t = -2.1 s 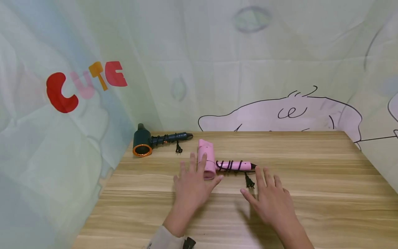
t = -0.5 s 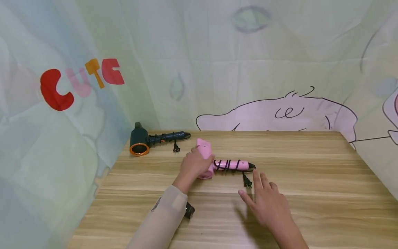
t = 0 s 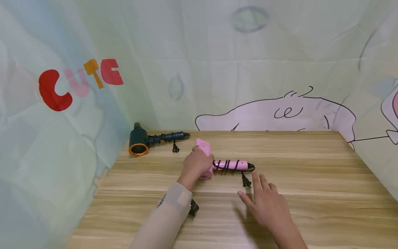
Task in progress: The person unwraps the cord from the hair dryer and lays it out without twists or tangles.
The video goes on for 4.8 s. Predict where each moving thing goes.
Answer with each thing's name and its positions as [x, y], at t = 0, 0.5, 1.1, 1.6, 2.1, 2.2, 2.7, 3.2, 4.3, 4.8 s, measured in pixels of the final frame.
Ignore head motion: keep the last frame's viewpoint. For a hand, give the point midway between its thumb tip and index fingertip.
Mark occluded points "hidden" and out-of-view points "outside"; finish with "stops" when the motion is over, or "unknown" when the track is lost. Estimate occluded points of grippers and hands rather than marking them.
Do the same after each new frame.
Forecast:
pink hair dryer with black cord: [214, 164] [214, 164] [214, 164] [215, 164] [215, 164] [215, 164] [215, 161] [213, 162] [207, 168] [204, 164]
left hand: [195, 152] [195, 151] [196, 152] [196, 152] [196, 152] [196, 150] [195, 147] [193, 148] [188, 152] [185, 149]
right hand: [238, 179] [241, 176] [238, 179] [238, 180] [237, 177] [237, 177] [237, 175] [235, 168] [239, 164] [234, 173]

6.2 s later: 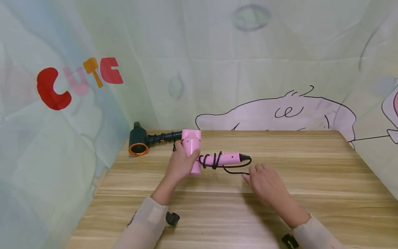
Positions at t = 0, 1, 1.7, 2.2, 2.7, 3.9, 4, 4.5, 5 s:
pink hair dryer with black cord: [203, 159] [203, 164] [204, 169] [203, 167] [200, 163] [199, 158] [199, 158] [198, 160] [199, 163]
right hand: [241, 176] [247, 164] [247, 159] [247, 161] [243, 170] [243, 176] [245, 175] [247, 166] [247, 161]

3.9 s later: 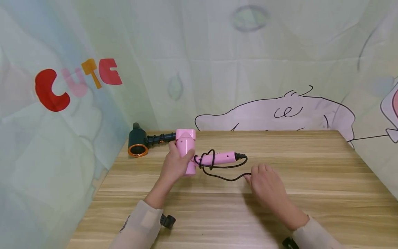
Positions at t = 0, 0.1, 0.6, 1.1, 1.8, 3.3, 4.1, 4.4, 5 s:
right hand: [243, 176] [244, 175] [247, 167] [247, 161] [246, 156] [247, 161] [251, 176] [252, 179] [251, 180]

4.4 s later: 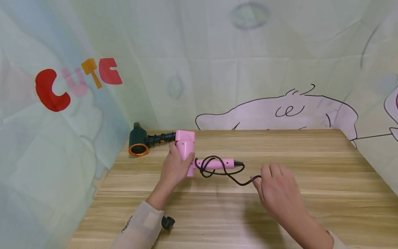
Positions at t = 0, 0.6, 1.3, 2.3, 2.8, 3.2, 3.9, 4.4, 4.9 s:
right hand: [253, 179] [252, 180] [253, 171] [258, 162] [265, 162] [271, 164] [281, 166] [287, 171] [286, 172]

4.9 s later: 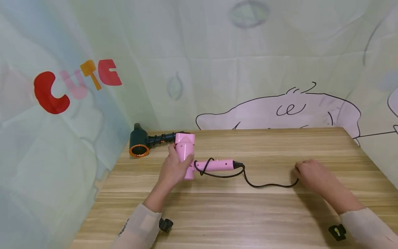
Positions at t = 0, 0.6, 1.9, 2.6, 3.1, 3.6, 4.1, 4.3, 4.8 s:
right hand: [288, 171] [294, 168] [303, 157] [305, 155] [294, 155] [263, 155] [246, 163] [246, 165] [249, 166]

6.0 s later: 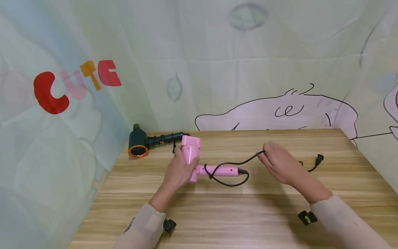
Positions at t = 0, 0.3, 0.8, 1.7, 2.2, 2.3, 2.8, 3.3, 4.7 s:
right hand: [253, 156] [255, 159] [253, 172] [245, 185] [245, 181] [245, 179] [245, 169] [246, 162] [259, 163]

